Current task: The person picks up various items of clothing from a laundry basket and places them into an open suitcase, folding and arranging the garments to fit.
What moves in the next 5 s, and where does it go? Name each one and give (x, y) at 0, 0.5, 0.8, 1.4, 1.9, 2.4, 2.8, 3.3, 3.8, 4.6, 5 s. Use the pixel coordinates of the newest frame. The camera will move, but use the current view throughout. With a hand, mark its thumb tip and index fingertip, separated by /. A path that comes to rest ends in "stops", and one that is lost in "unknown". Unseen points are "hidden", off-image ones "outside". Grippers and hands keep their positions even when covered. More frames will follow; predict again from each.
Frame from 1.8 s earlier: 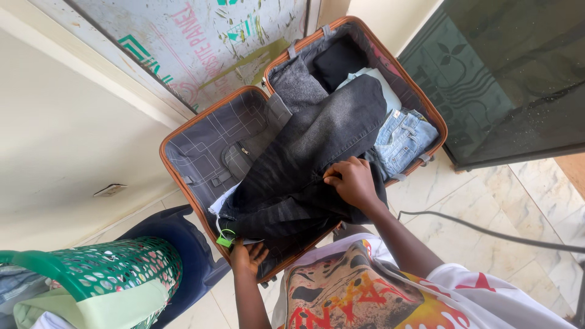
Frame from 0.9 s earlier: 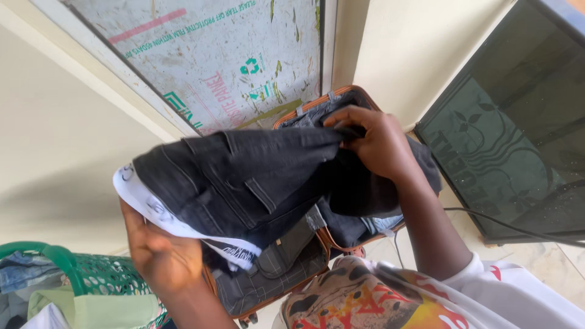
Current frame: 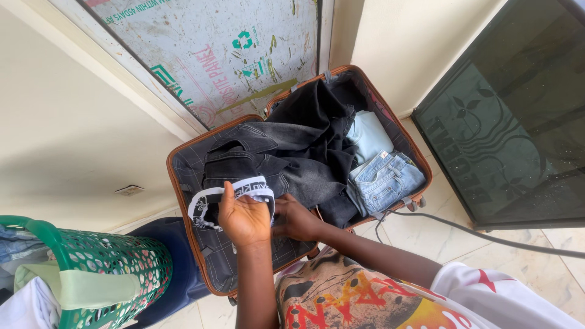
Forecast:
black denim shorts with white logo waistband: (288, 160) (292, 144) (307, 127) (311, 143) (311, 159) (308, 170) (299, 174) (295, 169) (286, 165) (287, 172) (286, 171)
left hand: (226, 184)/(233, 180) (235, 196)/(218, 190) (220, 190)/(210, 187) (264, 221)/(259, 213) (221, 214)/(227, 214) (249, 236)/(265, 238) (193, 223)/(186, 215) (250, 267)/(250, 263) (187, 250)/(188, 243) (205, 254)/(204, 250) (212, 261)/(212, 259)
right hand: (270, 237)/(265, 214) (326, 167)/(311, 161) (389, 123)/(383, 117) (358, 186)/(355, 177) (344, 222)/(332, 212) (382, 181)/(379, 191) (393, 144)/(391, 145) (371, 170)/(351, 176) (372, 132)/(370, 141) (350, 162)/(347, 152) (360, 160)/(354, 156)

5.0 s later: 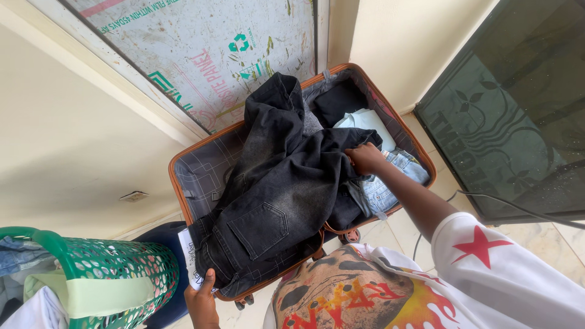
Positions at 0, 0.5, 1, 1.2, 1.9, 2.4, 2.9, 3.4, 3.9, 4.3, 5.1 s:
black denim shorts with white logo waistband: (282, 178) (290, 181) (292, 185) (293, 185) (287, 187) (275, 131) (292, 180) (295, 178) (287, 174) (289, 176) (306, 175)
left hand: (210, 271)/(211, 269) (207, 274)/(209, 271) (228, 285)/(232, 280) (233, 286)/(234, 285) (213, 286)/(217, 283) (104, 238)/(113, 240) (260, 276)/(256, 287) (252, 273)/(228, 263) (267, 255)/(253, 242) (260, 224)/(242, 222) (279, 175)/(265, 174)
right hand: (356, 165)/(350, 160) (433, 93)/(428, 94) (422, 114)/(416, 122) (409, 127)/(413, 127) (387, 144)/(400, 151) (471, 40)/(473, 25) (416, 153)/(447, 151) (342, 192)/(358, 164) (291, 139)/(301, 128) (273, 135)/(272, 117) (297, 225)/(290, 223)

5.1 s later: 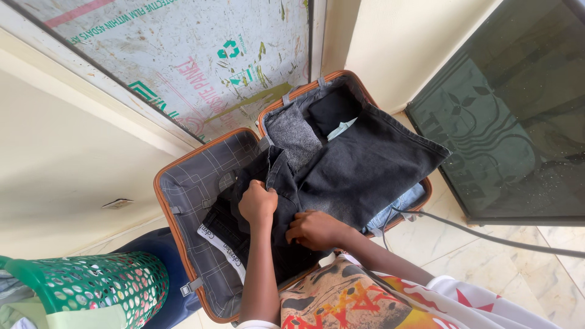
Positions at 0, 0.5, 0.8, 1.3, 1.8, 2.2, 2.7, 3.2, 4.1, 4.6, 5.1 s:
black denim shorts with white logo waistband: (306, 187) (302, 208) (295, 231) (311, 239) (324, 194) (315, 175) (311, 170) (313, 166) (304, 169) (296, 148) (318, 195)
left hand: (277, 187)/(262, 186) (217, 206)/(220, 214) (158, 234)/(162, 253) (236, 236)/(218, 203) (290, 163)/(292, 162) (261, 157)/(252, 152) (265, 188)/(258, 184) (249, 166)/(235, 160) (226, 212)/(219, 203) (205, 220)/(197, 213) (253, 287)/(258, 274)
right hand: (299, 242)/(292, 240) (284, 235)/(281, 222) (323, 259)/(317, 236) (314, 214)/(283, 182) (347, 148)/(330, 120) (354, 115)/(354, 111) (334, 110)/(347, 103) (366, 115)/(367, 98) (320, 48)/(318, 43) (337, 26)/(333, 19) (415, 156)/(413, 147)

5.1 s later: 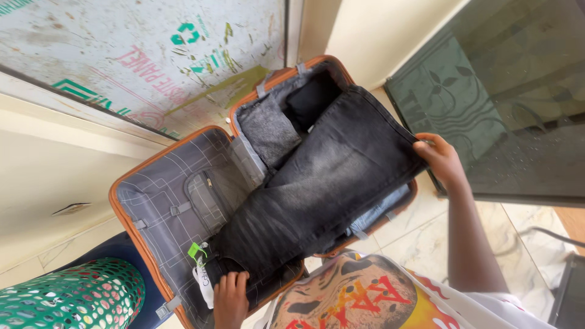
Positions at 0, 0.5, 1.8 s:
black denim shorts with white logo waistband: (311, 192) (319, 200) (319, 201)
left hand: (241, 289)/(246, 276) (270, 305)/(266, 295) (223, 266)/(231, 265)
right hand: (419, 151)/(418, 140) (433, 164)/(439, 154) (422, 157)/(414, 153)

